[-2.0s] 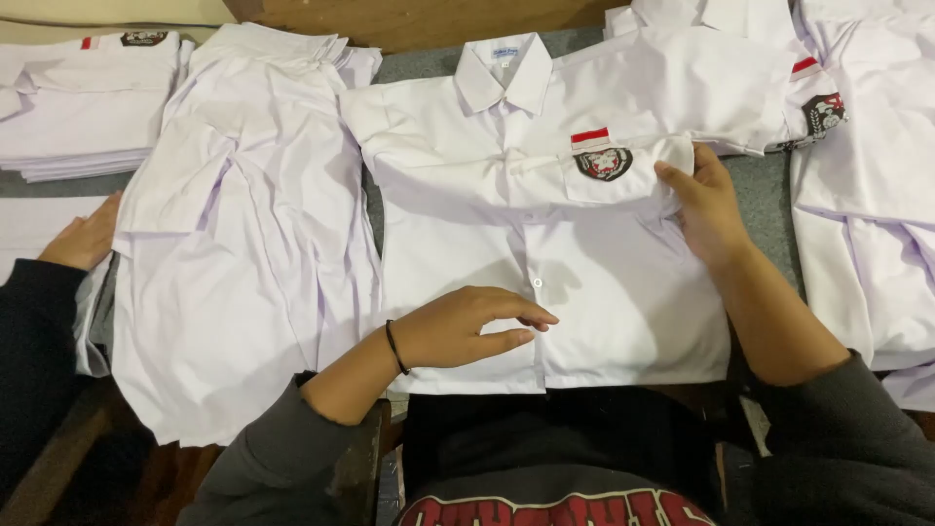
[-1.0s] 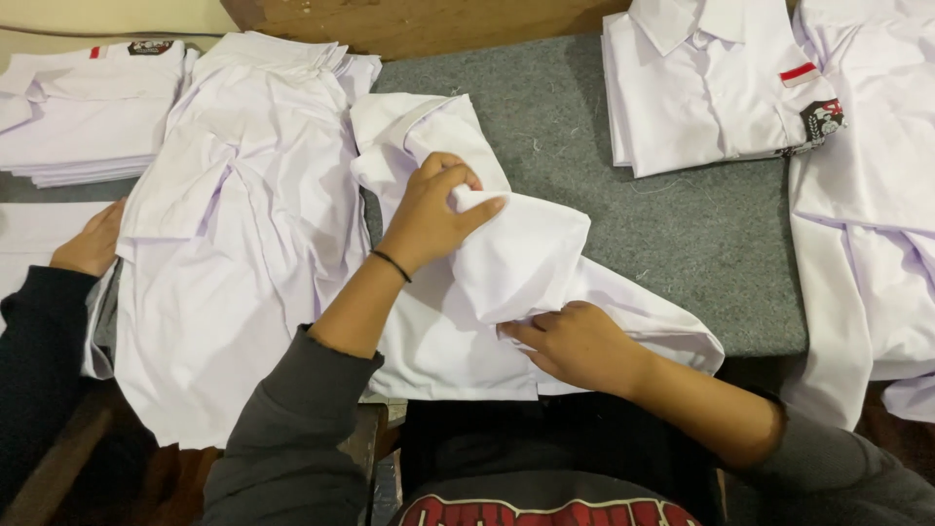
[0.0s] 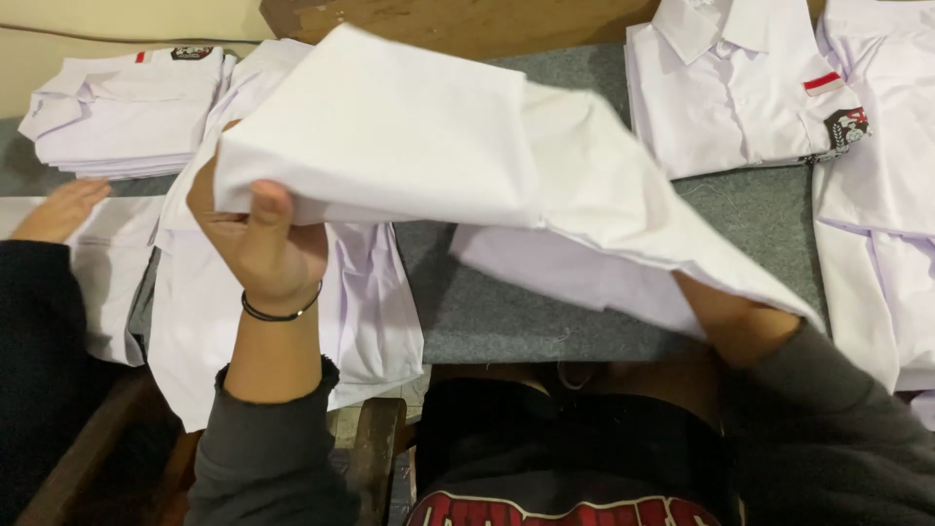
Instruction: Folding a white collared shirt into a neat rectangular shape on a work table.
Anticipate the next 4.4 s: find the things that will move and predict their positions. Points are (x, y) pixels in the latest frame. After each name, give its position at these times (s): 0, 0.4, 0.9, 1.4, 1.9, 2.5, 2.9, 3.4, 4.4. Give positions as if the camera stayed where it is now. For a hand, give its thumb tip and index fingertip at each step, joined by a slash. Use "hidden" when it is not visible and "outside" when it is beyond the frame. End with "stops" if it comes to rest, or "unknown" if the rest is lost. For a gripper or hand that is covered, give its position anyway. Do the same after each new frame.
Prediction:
white short-sleeved collared shirt: (533, 175) (650, 209) (624, 231) (602, 234) (616, 272) (581, 258) (572, 258) (579, 252) (584, 256)
left hand: (262, 186)/(277, 145) (330, 249)/(332, 245) (379, 312)/(370, 272) (385, 273)/(367, 220) (417, 201)/(412, 186) (398, 144)/(385, 130) (421, 210)/(413, 160) (380, 300)/(351, 264) (382, 347)/(385, 315)
right hand: (429, 148)/(459, 165) (563, 316)/(565, 309) (595, 369)/(580, 313) (670, 347)/(674, 361) (663, 247)/(662, 252) (701, 121)/(715, 116) (731, 117)/(733, 116) (772, 228)/(809, 201) (810, 216)/(832, 212)

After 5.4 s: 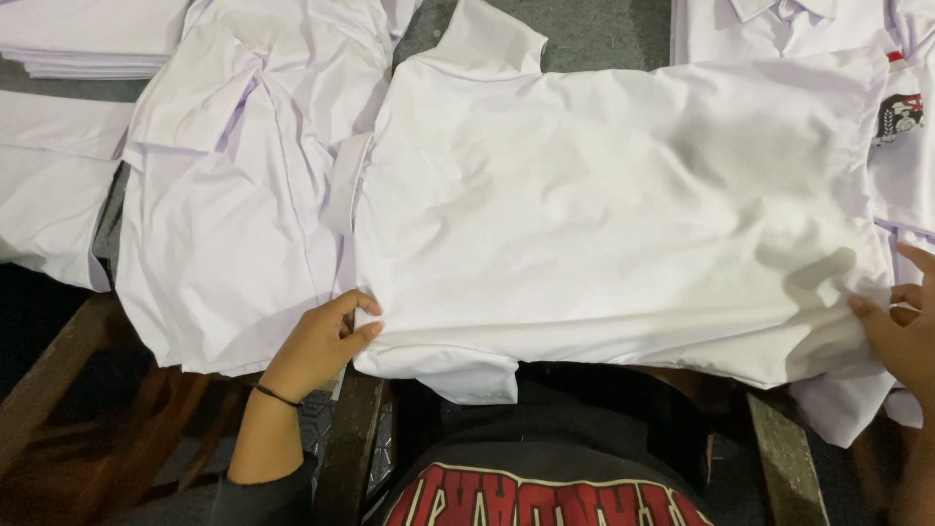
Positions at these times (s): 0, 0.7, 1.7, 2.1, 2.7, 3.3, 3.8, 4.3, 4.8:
white short-sleeved collared shirt: (602, 219) (592, 221) (584, 210) (580, 198) (578, 196) (585, 203) (585, 196) (575, 195) (553, 195)
left hand: (377, 328)/(379, 322) (419, 90)/(392, 57) (444, 67)/(452, 42) (482, 154)/(456, 80) (482, 155)/(448, 75) (483, 156)/(449, 77) (431, 88)/(428, 45) (416, 72)/(419, 44) (399, 66)/(402, 48)
right hand: (853, 295)/(897, 247) (726, 101)/(722, 80) (604, 79)/(600, 59) (478, 156)/(469, 124) (518, 75)/(496, 85) (566, 49)/(567, 44) (509, 121)/(484, 148) (521, 81)/(508, 76) (518, 19)/(516, 13)

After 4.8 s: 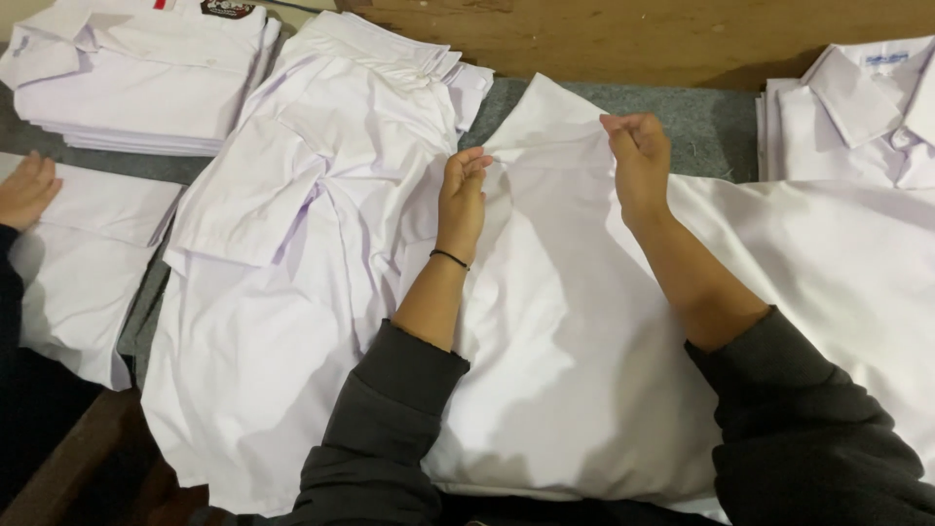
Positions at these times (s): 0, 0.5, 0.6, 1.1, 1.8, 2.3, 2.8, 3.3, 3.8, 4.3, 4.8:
white short-sleeved collared shirt: (643, 321) (644, 327) (645, 328) (645, 324) (681, 338) (680, 334) (667, 329) (667, 329) (667, 329) (667, 329) (659, 321)
left hand: (478, 173)/(482, 153) (478, 171)/(483, 156) (482, 170)/(484, 156) (528, 207)/(518, 180) (544, 230)/(535, 191) (556, 230)/(543, 191) (562, 227)/(544, 194) (563, 226)/(546, 195) (614, 395)/(609, 335) (513, 449)/(515, 398) (529, 242)/(521, 203)
right hand: (614, 134)/(612, 127) (602, 130)/(605, 124) (587, 145)/(595, 136) (811, 159)/(821, 156) (876, 226)/(856, 219) outside (770, 262)/(763, 256) (737, 284)/(738, 279) (753, 214)/(747, 214) (735, 262)/(731, 245) (886, 227)/(892, 189)

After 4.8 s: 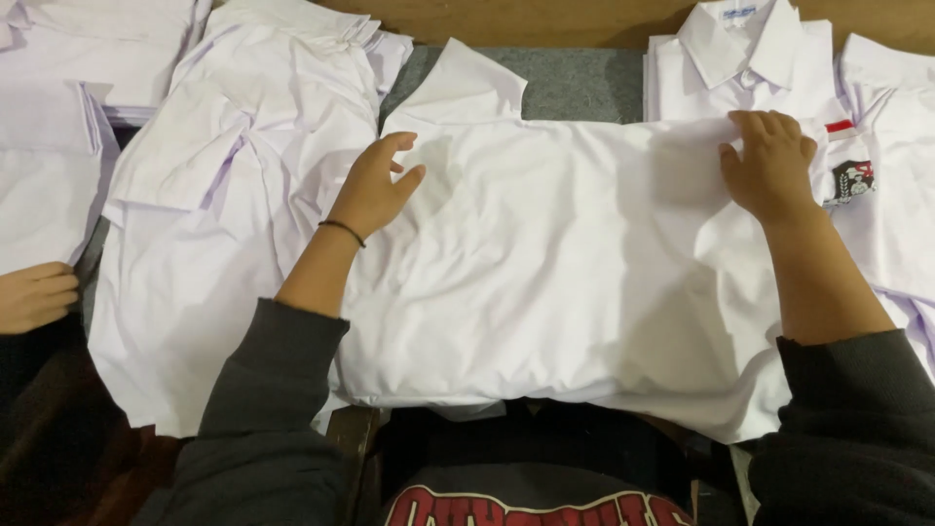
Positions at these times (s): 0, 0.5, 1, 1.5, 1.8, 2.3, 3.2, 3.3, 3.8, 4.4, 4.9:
white short-sleeved collared shirt: (573, 260) (591, 265) (592, 266) (588, 265) (584, 267) (583, 264) (580, 292) (580, 292) (583, 289) (579, 291) (573, 289)
left hand: (418, 170)/(413, 139) (411, 115)/(391, 111) (409, 107)/(403, 115) (404, 114)/(395, 106) (402, 112)/(397, 110) (398, 125)/(402, 123) (377, 224)/(370, 231) (378, 221)/(372, 230) (379, 150)/(378, 143) (384, 176)/(390, 177) (498, 223)/(508, 201)
right hand: (729, 149)/(734, 117) (787, 134)/(788, 131) (799, 139)/(793, 143) (825, 114)/(806, 111) (809, 110)/(800, 120) (829, 131)/(826, 130) (798, 258)/(795, 248) (790, 261)/(786, 254) (811, 202)/(816, 188) (800, 210)/(806, 205) (714, 254)/(714, 243)

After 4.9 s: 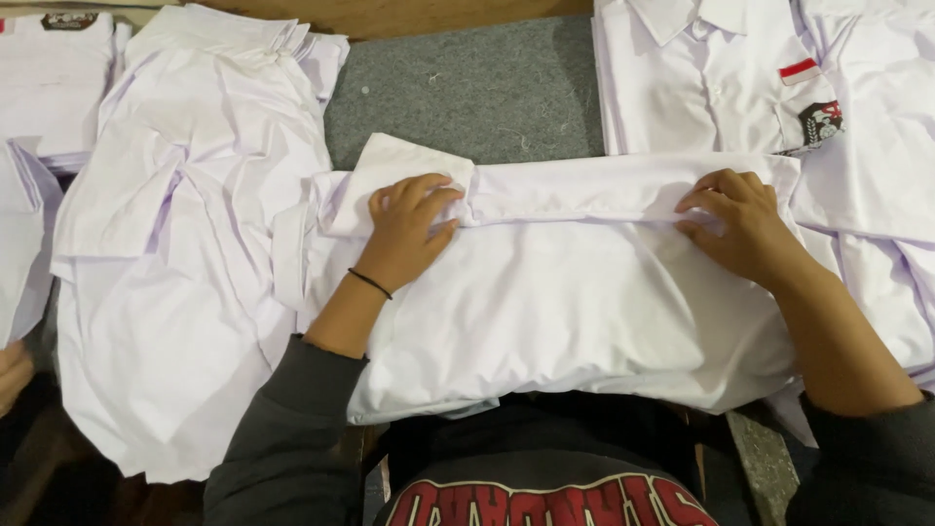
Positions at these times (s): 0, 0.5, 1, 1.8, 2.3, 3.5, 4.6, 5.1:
left hand: (453, 226)/(461, 201) (450, 229)/(452, 207) (447, 231)/(452, 206) (329, 169)/(333, 157) (314, 172)/(319, 155) (361, 183)/(329, 140) (305, 224)/(323, 220) (312, 217)/(314, 217)
right hand: (684, 225)/(682, 213) (646, 182)/(655, 178) (581, 82)/(564, 32) (451, 177)/(461, 135) (459, 243)/(442, 234) (467, 250)/(460, 210) stops

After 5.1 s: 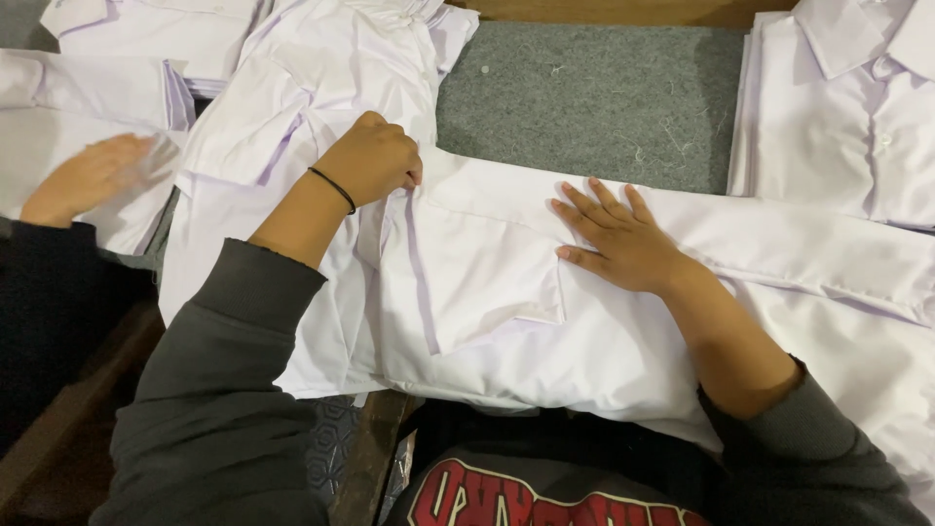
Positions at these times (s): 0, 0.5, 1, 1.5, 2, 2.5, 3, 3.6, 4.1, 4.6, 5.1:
white short-sleeved collared shirt: (636, 310) (633, 309) (633, 309) (633, 309) (633, 309) (632, 310) (637, 309) (642, 307) (643, 304) (642, 304) (660, 302)
left hand: (407, 183)/(409, 183) (412, 111)/(417, 121) (474, 135)/(442, 57) (557, 227)/(554, 181) stops
right hand: (556, 251)/(555, 208) (562, 252)/(551, 202) (561, 252)/(550, 203) (578, 230)/(583, 192) (807, 278)/(835, 229) (918, 311)/(905, 299) outside outside outside outside outside

